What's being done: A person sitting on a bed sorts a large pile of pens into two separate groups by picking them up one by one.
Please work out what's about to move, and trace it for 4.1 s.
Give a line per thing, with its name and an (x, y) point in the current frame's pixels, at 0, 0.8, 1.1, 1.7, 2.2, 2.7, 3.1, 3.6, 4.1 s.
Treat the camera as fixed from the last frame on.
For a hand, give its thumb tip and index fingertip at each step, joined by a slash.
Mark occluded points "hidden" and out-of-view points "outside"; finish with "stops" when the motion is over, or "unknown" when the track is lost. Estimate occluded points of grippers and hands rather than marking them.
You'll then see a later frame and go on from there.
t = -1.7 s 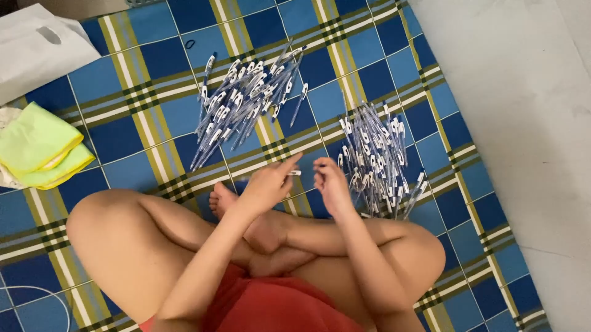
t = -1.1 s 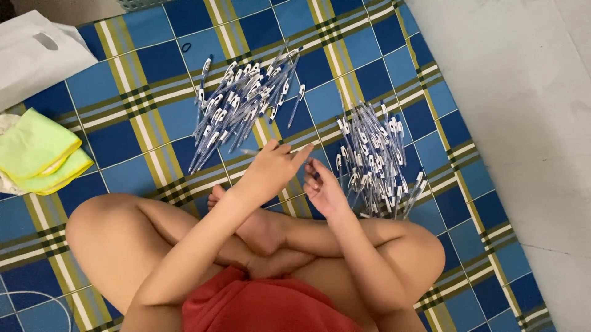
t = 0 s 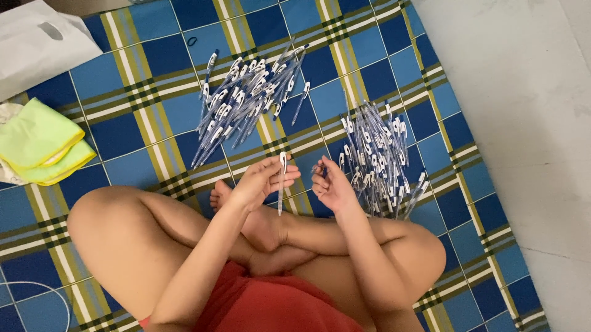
clear blue pen with white clip: (282, 183) (280, 179) (280, 180) (288, 183) (290, 183) (297, 180) (316, 160) hidden hidden
clear blue pen with white clip: (301, 103) (301, 103) (301, 103) (301, 103) (301, 103) (301, 103) (301, 103) (307, 108) (285, 98)
left hand: (280, 164)/(290, 159) (287, 179)/(295, 169) (289, 180)/(295, 169) (297, 182)/(302, 172) (297, 182)/(304, 172) (301, 182)/(309, 167) (325, 164)/(325, 150) (298, 126)/(297, 124) (296, 194)/(295, 183)
right hand: (322, 156)/(320, 163) (331, 155)/(325, 161) (324, 163)/(310, 156) (320, 162)/(311, 163) (315, 165)/(304, 163) (314, 162)/(318, 187) (323, 158)/(328, 168) (381, 146)/(391, 148) (317, 159)/(316, 163)

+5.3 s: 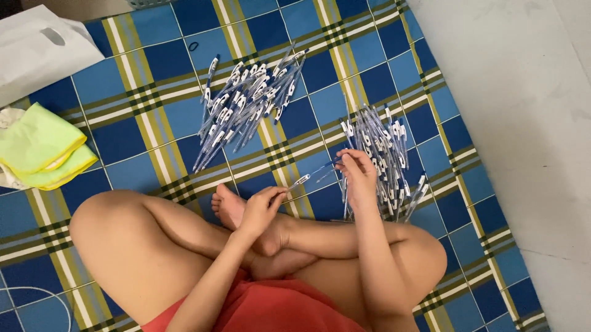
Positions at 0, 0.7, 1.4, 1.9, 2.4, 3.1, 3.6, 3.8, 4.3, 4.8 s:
clear blue pen with white clip: (291, 187) (289, 169) (275, 161) (269, 157) (283, 173) (287, 182) (290, 185) (294, 187) (300, 190) (305, 184)
left hand: (283, 192)/(288, 189) (281, 164)/(284, 168) (264, 158)/(267, 156) (255, 168)/(267, 169) (277, 183)/(279, 179) (279, 189)/(279, 187) (284, 193)/(288, 190) (287, 195)/(291, 192) (291, 200)/(295, 198) (293, 198)/(301, 198)
right hand: (345, 154)/(345, 152) (319, 162)/(302, 166) (322, 162)/(317, 162) (325, 164)/(325, 166) (336, 160)/(331, 165) (350, 157)/(338, 164) (336, 161)/(326, 155) (337, 161)/(327, 157) (336, 163)/(329, 161) (319, 164)/(309, 162)

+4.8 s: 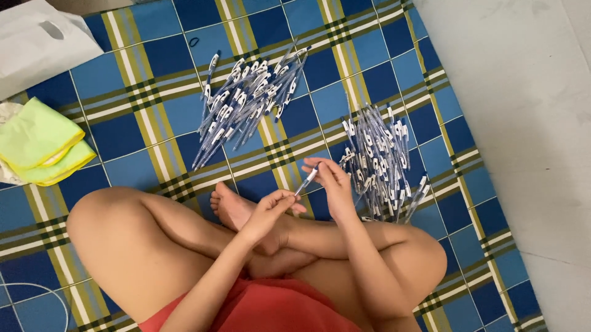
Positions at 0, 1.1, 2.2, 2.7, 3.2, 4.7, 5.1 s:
clear blue pen with white clip: (306, 183) (254, 141) hidden hidden hidden hidden hidden
clear blue pen with white clip: hidden hidden (295, 187) (293, 190) (291, 192) (270, 174) (275, 182)
left hand: (294, 197)/(302, 196) (251, 162)/(247, 150) (287, 198)/(291, 196) (286, 200)/(295, 198) (284, 199)/(294, 200) (264, 185)/(278, 185) (272, 193)/(274, 185)
right hand: (320, 163)/(310, 161) (343, 154)/(348, 147) (312, 163)/(313, 149) (309, 165)/(309, 165) (344, 153)/(337, 149) (323, 161)/(326, 168) (328, 158)/(326, 166)

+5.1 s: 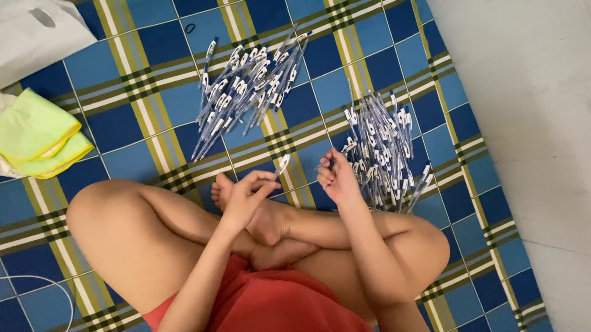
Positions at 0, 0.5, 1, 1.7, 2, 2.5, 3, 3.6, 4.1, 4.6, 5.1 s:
clear blue pen with white clip: (277, 173) (277, 175) (286, 180) (295, 182) (292, 181) (295, 178) (255, 109) hidden hidden hidden hidden
clear blue pen with white clip: hidden hidden hidden hidden hidden hidden hidden (292, 173) (293, 181) (291, 185) (286, 165)
left hand: (274, 185)/(276, 176) (267, 180)/(268, 177) (280, 188)/(278, 183) (288, 195)/(286, 191) (284, 194)/(285, 188) (292, 189)/(295, 180) (254, 128)/(250, 122) (283, 193)/(288, 178) (287, 197)/(288, 187) (283, 193)/(287, 189) (275, 165)/(280, 164)
right hand: (331, 148)/(329, 156) (346, 150)/(334, 155) (315, 163)/(308, 150) (322, 160)/(314, 156) (316, 162)/(306, 152) (308, 165)/(306, 170) (356, 152)/(367, 149) (306, 156)/(308, 154) (309, 159)/(307, 159) (348, 145)/(341, 143) (316, 157)/(301, 159)

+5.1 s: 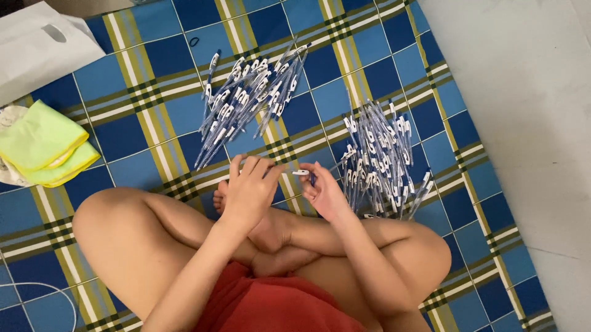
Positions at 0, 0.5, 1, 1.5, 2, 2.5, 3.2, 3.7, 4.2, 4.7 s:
clear blue pen with white clip: (286, 172) (275, 162) (271, 162) (281, 174) (285, 182) (285, 184) (302, 188) (301, 187) (297, 181) (268, 112)
left hand: (275, 172)/(280, 170) (255, 161)/(265, 156) (260, 174)/(268, 169) (272, 185)/(282, 182) (274, 191)/(281, 185) (277, 193)/(284, 188) (289, 199)/(298, 196) (288, 197)/(298, 194) (292, 192)/(296, 187) (259, 133)/(256, 125)
right hand: (316, 163)/(301, 165) (327, 160)/(322, 158) (334, 154)/(329, 160) (335, 153)/(330, 162) (347, 152)/(340, 160) (334, 162)/(322, 156) (332, 163)/(322, 158) (337, 162)/(327, 158) (310, 170)/(308, 153) (370, 151)/(398, 137)

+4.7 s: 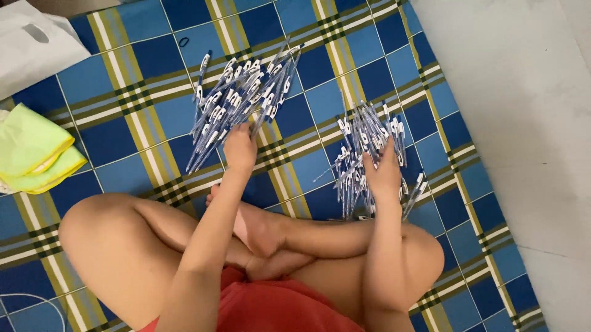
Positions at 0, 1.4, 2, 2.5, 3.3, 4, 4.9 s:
clear blue pen with white clip: (261, 113) (263, 128) stops
clear blue pen with white clip: hidden (285, 194) (281, 178) (279, 179) (267, 175) (279, 185) (279, 189)
left hand: (252, 134)/(249, 126) (277, 201)/(280, 202) (272, 179)/(271, 178) (267, 174)/(272, 176) (251, 182)/(253, 178) (267, 188)/(274, 195) (269, 195)/(273, 193)
right hand: (365, 153)/(392, 138) (336, 156)/(323, 148) (311, 164)/(294, 166) (303, 169)/(293, 170) (319, 159)/(312, 163) (319, 160)/(315, 168) (341, 156)/(331, 163)

